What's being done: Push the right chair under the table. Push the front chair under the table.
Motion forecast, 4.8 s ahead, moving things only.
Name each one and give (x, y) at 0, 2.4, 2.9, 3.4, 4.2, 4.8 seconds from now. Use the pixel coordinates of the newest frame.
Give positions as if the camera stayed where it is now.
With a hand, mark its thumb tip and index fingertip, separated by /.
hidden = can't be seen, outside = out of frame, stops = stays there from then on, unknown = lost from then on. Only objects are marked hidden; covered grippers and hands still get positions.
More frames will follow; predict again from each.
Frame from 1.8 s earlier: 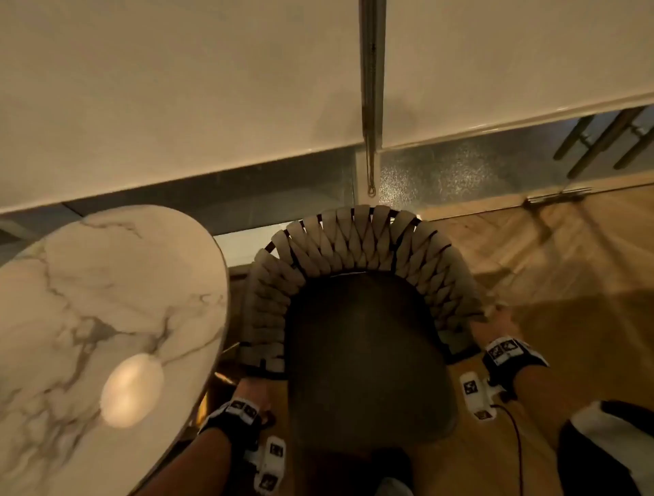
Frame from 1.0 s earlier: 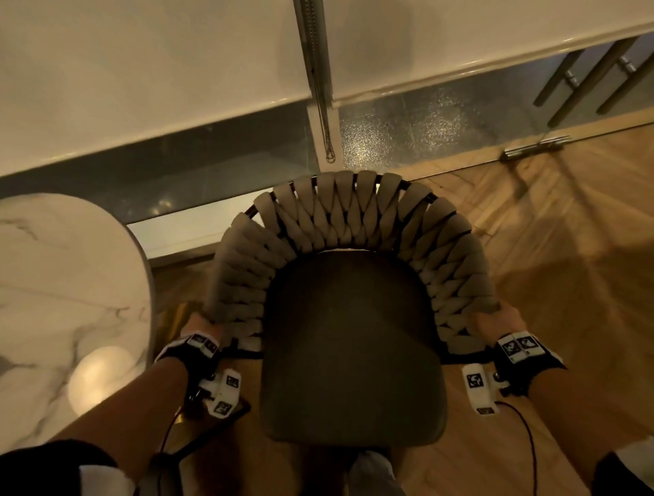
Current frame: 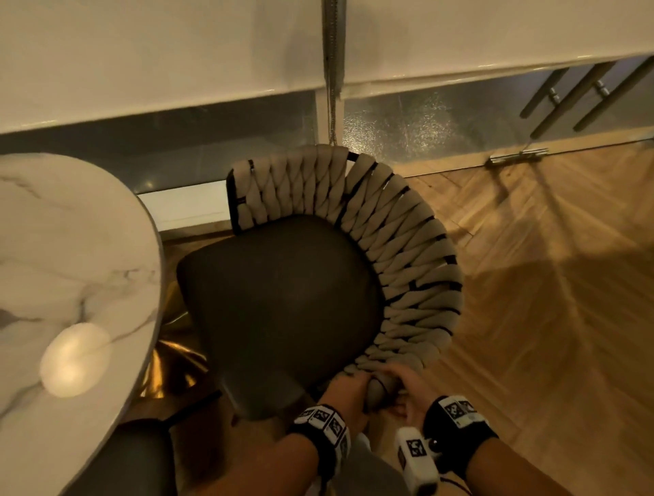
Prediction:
grey woven-back chair: (312, 291) (330, 274) stops
grey woven-back chair: (123, 465) (123, 465) (123, 465) (123, 465) (133, 458) (176, 494)

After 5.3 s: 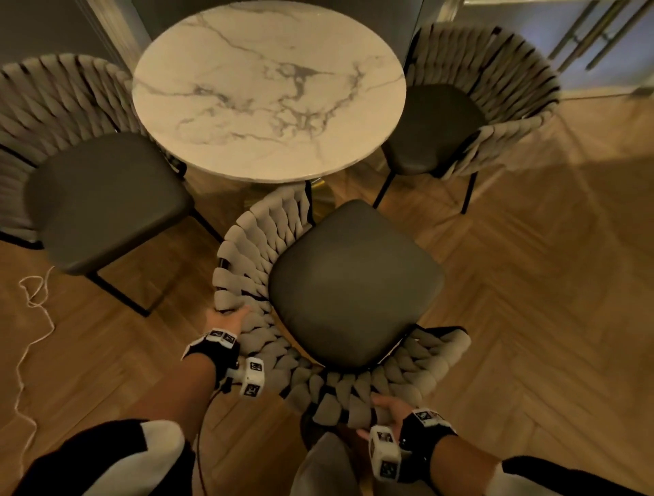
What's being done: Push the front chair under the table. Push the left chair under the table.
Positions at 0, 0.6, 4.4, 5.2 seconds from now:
grey woven-back chair: (337, 297) (319, 316) (305, 267) (305, 267)
grey woven-back chair: (87, 179) (87, 179) (87, 179) (66, 168)
left hand: (250, 305)/(221, 312) (239, 382)/(227, 389) unknown
right hand: (368, 408)/(372, 408) (396, 396)/(399, 400) unknown

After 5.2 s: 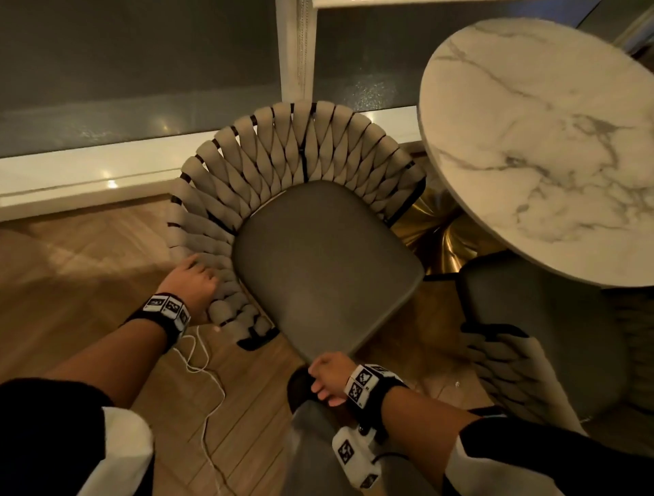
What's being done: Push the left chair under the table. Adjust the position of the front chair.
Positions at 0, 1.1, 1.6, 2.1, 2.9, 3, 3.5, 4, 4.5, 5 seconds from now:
grey woven-back chair: (567, 348) (567, 348) (567, 348) (567, 348) (567, 348) (567, 348) (550, 352) (530, 328) (512, 311) (510, 299)
grey woven-back chair: (307, 245) (295, 206) (312, 195) (310, 193) (305, 197) stops
left hand: (220, 327)/(212, 289) (293, 315)/(265, 302) (296, 299)/(292, 287) (289, 291)/(284, 274) (504, 448)/(489, 443) (551, 460)/(550, 465) (595, 442)/(574, 459) (586, 410)/(568, 408) (577, 390)/(546, 387) (553, 425)/(548, 426)
right hand: (310, 370)/(307, 376) (349, 283)/(351, 288) (384, 261)/(388, 263) (409, 292)/(406, 286) (644, 437)/(634, 426) outside outside outside outside outside

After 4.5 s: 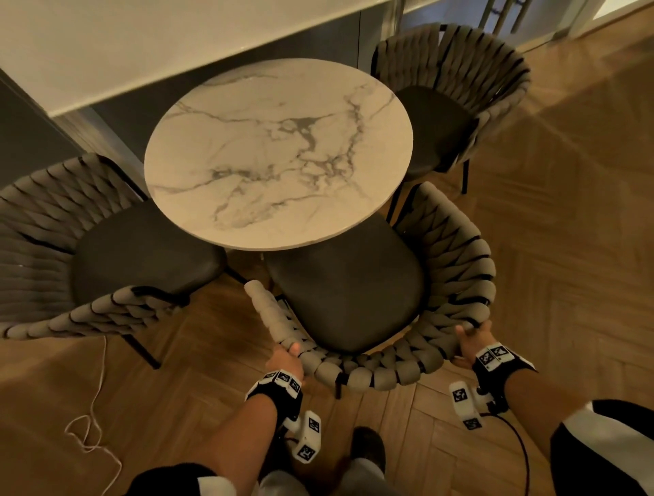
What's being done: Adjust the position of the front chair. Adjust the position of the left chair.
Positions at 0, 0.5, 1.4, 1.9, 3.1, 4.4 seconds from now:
grey woven-back chair: (112, 256) (112, 256) (112, 256) (107, 254) (108, 225) (106, 222)
left hand: (296, 344)/(286, 351) (219, 380)/(221, 383) (14, 364)/(27, 369) (3, 326)/(6, 326) (44, 282)/(18, 290) (63, 280)/(29, 288)
right hand: (450, 321)/(474, 323) (361, 326)/(358, 319) (107, 297)/(123, 294) (116, 283)/(129, 281) (131, 266)/(138, 258) (133, 265)/(140, 258)

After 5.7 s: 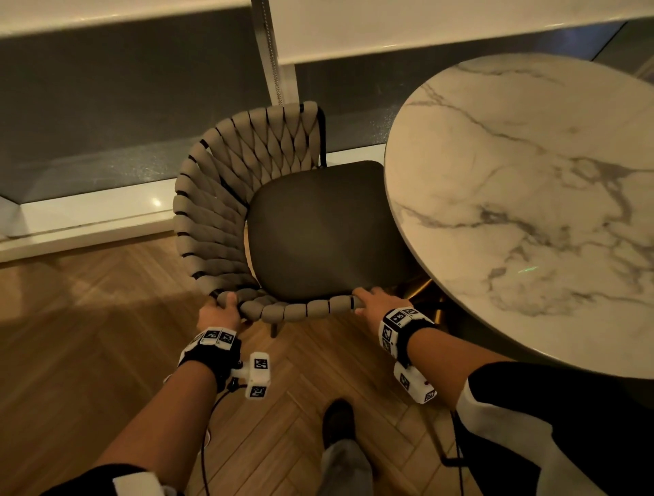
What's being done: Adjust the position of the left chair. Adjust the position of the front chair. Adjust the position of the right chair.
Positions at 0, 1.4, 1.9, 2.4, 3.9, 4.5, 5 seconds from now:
grey woven-back chair: (511, 353) outside outside outside stops
grey woven-back chair: (298, 225) (319, 121) stops
left hand: (234, 293)/(228, 304) outside outside unknown
right hand: (357, 310)/(354, 293) outside outside unknown

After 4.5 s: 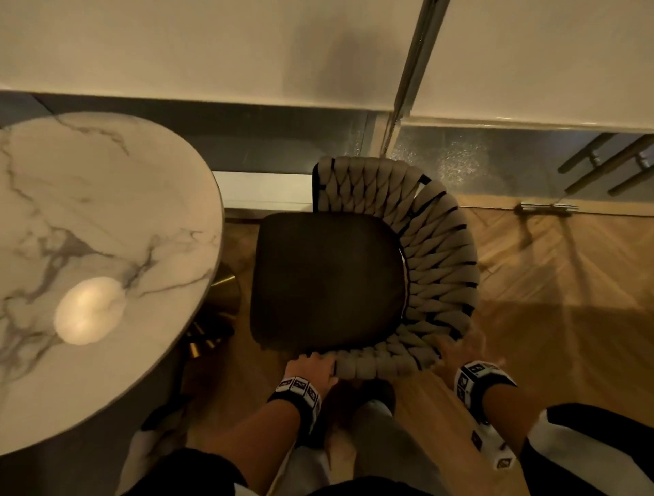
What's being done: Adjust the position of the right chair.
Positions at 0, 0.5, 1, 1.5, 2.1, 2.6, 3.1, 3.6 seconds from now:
grey woven-back chair: (353, 274) (341, 256) (325, 250) (314, 252) (310, 242) stops
left hand: (335, 380)/(331, 359) (297, 340)/(295, 323) (273, 337)/(273, 319) (268, 341)/(267, 325) (272, 328)/(269, 315) (271, 332)/(269, 319) (271, 331)/(269, 317) (264, 333)/(260, 313)
right hand: (432, 358)/(435, 334) (392, 340)/(398, 314) (367, 337)/(370, 320) (366, 339)/(368, 328) (362, 317)/(366, 308) (367, 324)/(370, 312) (362, 320)/(365, 309) (365, 322)/(363, 301)

